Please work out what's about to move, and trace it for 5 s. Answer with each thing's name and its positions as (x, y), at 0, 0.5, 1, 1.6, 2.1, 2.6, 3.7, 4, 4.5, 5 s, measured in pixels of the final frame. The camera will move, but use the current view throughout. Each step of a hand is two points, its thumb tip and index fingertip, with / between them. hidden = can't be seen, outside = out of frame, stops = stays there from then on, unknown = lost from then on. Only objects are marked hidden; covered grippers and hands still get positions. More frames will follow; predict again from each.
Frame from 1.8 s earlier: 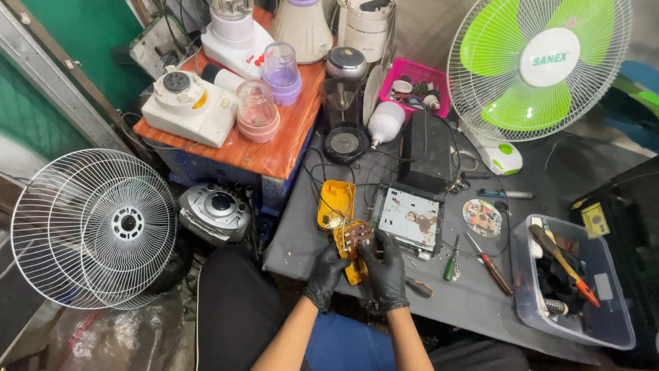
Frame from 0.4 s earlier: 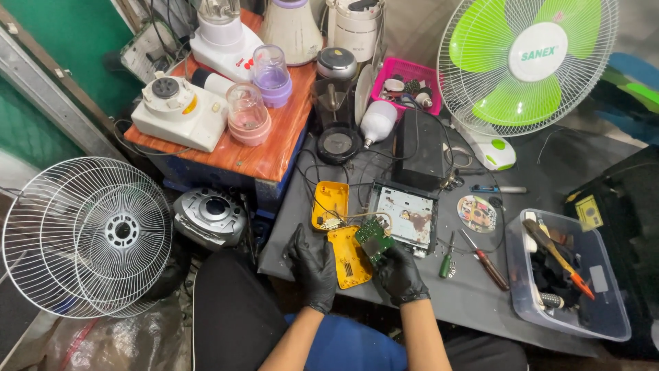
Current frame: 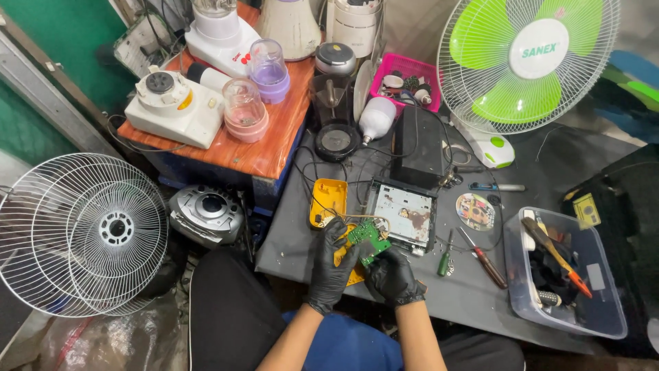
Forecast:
green circuit board: (368, 240) (360, 241) (349, 238) (354, 240) (354, 240) (349, 237) (338, 235) (339, 236) (339, 238) (344, 239)
left hand: (357, 247)/(347, 227) (360, 245)/(344, 222) (347, 240)/(327, 216) (352, 244)/(335, 218) (362, 249)/(340, 219) (364, 248)/(339, 216) (352, 247)/(330, 217) (353, 247)/(331, 219) stops
right hand: (380, 250)/(383, 256) (370, 252)/(367, 256) (376, 255)/(374, 249) (373, 243)/(375, 242) (373, 242)/(373, 243) (368, 245)/(367, 248) (412, 263)/(409, 257) (413, 261)/(411, 266) (407, 257)/(403, 255) (368, 254)/(365, 246)

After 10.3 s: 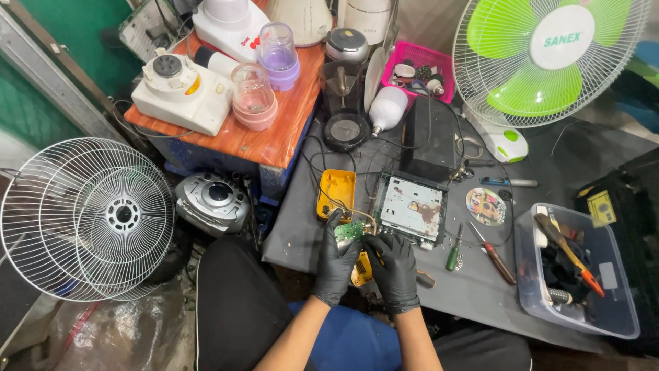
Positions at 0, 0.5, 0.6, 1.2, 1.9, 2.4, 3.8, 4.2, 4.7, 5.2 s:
orange and black screwdriver: (421, 277) (421, 277) (421, 277) (421, 277) (421, 277) (421, 277) (421, 277) (415, 258) (413, 264) (410, 268)
left hand: (360, 241)/(342, 213) (359, 241)/(342, 213) (361, 240)/(342, 213) (361, 241)/(344, 214) (361, 241)/(343, 214) (362, 242)/(343, 214) (354, 238)/(332, 213) (357, 238)/(335, 213) (350, 240)/(329, 211) (336, 231)/(316, 209)
right hand: (367, 244)/(367, 240) (369, 245)/(368, 238) (369, 246)/(369, 239) (369, 246)/(370, 241) (369, 243)/(369, 244) (370, 244)/(370, 242) (415, 270)/(410, 259) (416, 261)/(416, 249) (395, 255)/(392, 245) (410, 251)/(407, 242)

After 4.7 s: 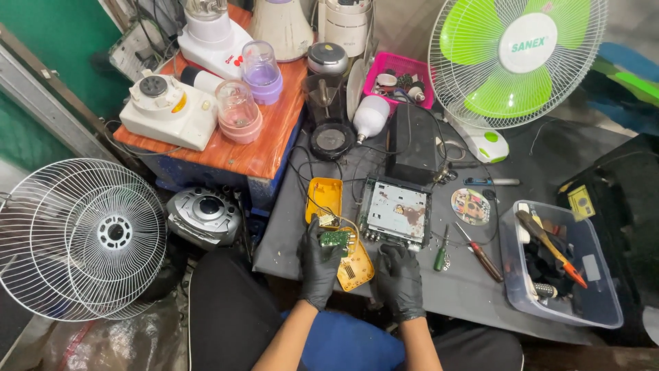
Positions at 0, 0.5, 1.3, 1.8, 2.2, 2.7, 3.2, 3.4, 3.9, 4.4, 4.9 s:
green circuit board: (334, 240) (337, 245) (340, 247) (340, 247) (340, 247) (340, 247) (339, 246) (332, 237) (329, 202) (327, 210) (330, 209)
yellow casing half with vent slots: (352, 264) (352, 264) (352, 264) (352, 264) (352, 264) (352, 264) (346, 253) (346, 238) (335, 232) (322, 223) (340, 220)
yellow casing half with wires: (323, 202) (323, 202) (323, 202) (323, 202) (323, 202) (323, 202) (323, 202) (323, 202) (301, 180) stops
black cloth: (544, 265) (544, 265) (550, 257) (548, 244) (537, 226) (396, 213) (305, 211) (302, 215) (293, 218) (289, 221) (320, 224)
paintbrush with orange handle: (551, 249) (551, 249) (551, 249) (595, 260) (583, 260) (569, 260) stops
left hand: (339, 246)/(317, 218) (324, 237)/(304, 217) (470, 269)/(474, 240) (459, 265)/(465, 241) (434, 254)/(436, 232) (396, 226)/(381, 207) (303, 218)/(298, 203) (302, 221)/(293, 203) (304, 212)/(292, 204) (295, 222)/(284, 217) (320, 233)/(321, 226)
right hand: (384, 259)/(381, 249) (398, 254)/(395, 245) (533, 255)/(548, 266) (568, 250)/(568, 246) (548, 234)/(560, 216) (398, 231)/(401, 241) (332, 271)/(339, 237) (329, 258)/(328, 233) (317, 232)/(328, 197) (319, 230)/(333, 196) (385, 257)/(396, 257)

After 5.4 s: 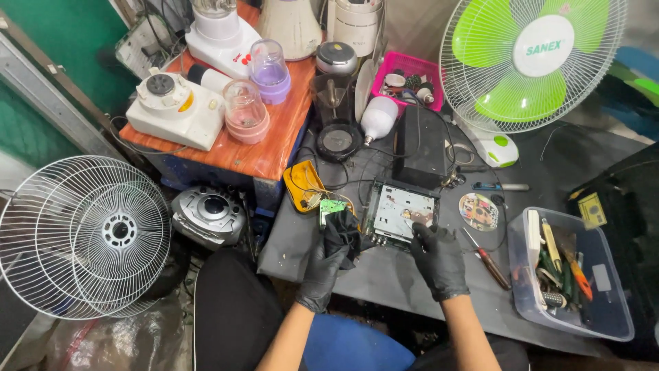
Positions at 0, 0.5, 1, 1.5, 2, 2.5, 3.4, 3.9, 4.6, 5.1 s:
orange and black screwdriver: (414, 225) (406, 201) (422, 199) stops
black cloth: (342, 237) (346, 237) (357, 247) (384, 242) (401, 252) (397, 259) (381, 290) (378, 276) (384, 275) (374, 273)
left hand: (348, 248)/(343, 230) (348, 245)/(347, 231) (355, 251)/(358, 234) (322, 233)/(335, 223) (367, 256)/(367, 238) (349, 249)/(351, 251) (334, 262)/(335, 254) (327, 246)/(323, 242) (342, 230)/(331, 235) (320, 230)/(310, 247)
right hand: (417, 239)/(414, 229) (405, 206)/(402, 196) (366, 247)/(363, 243) (434, 239)/(430, 231) (462, 229)/(459, 223) (462, 252)/(459, 239) (457, 257)/(451, 255) (441, 253)/(446, 256) (358, 281)/(362, 246) (349, 275)/(351, 243)

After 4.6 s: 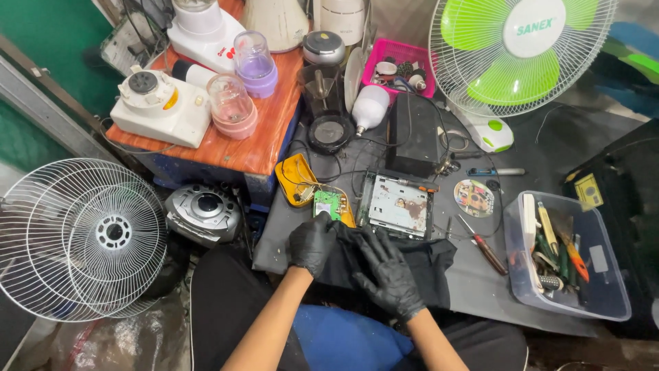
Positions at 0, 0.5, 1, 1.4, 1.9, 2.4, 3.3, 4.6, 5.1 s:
green circuit board: (327, 205) (327, 205) (328, 206) (327, 201) (331, 192) (329, 186) (332, 192) stops
left hand: (337, 223)/(326, 228) (314, 223)/(305, 241) (324, 214)/(321, 211) (324, 205)/(318, 217) (326, 198)/(322, 197) (323, 192)/(321, 188) (364, 263)/(364, 259) (385, 273)/(386, 244) (389, 263)/(378, 233)
right hand: (355, 274)/(358, 238) (345, 267)/(346, 236) (346, 269)/(340, 241) (359, 282)/(338, 253) (362, 269)/(344, 248) (336, 266)/(340, 235) (364, 258)/(349, 240) (433, 214)/(440, 230) (428, 223)/(431, 224)

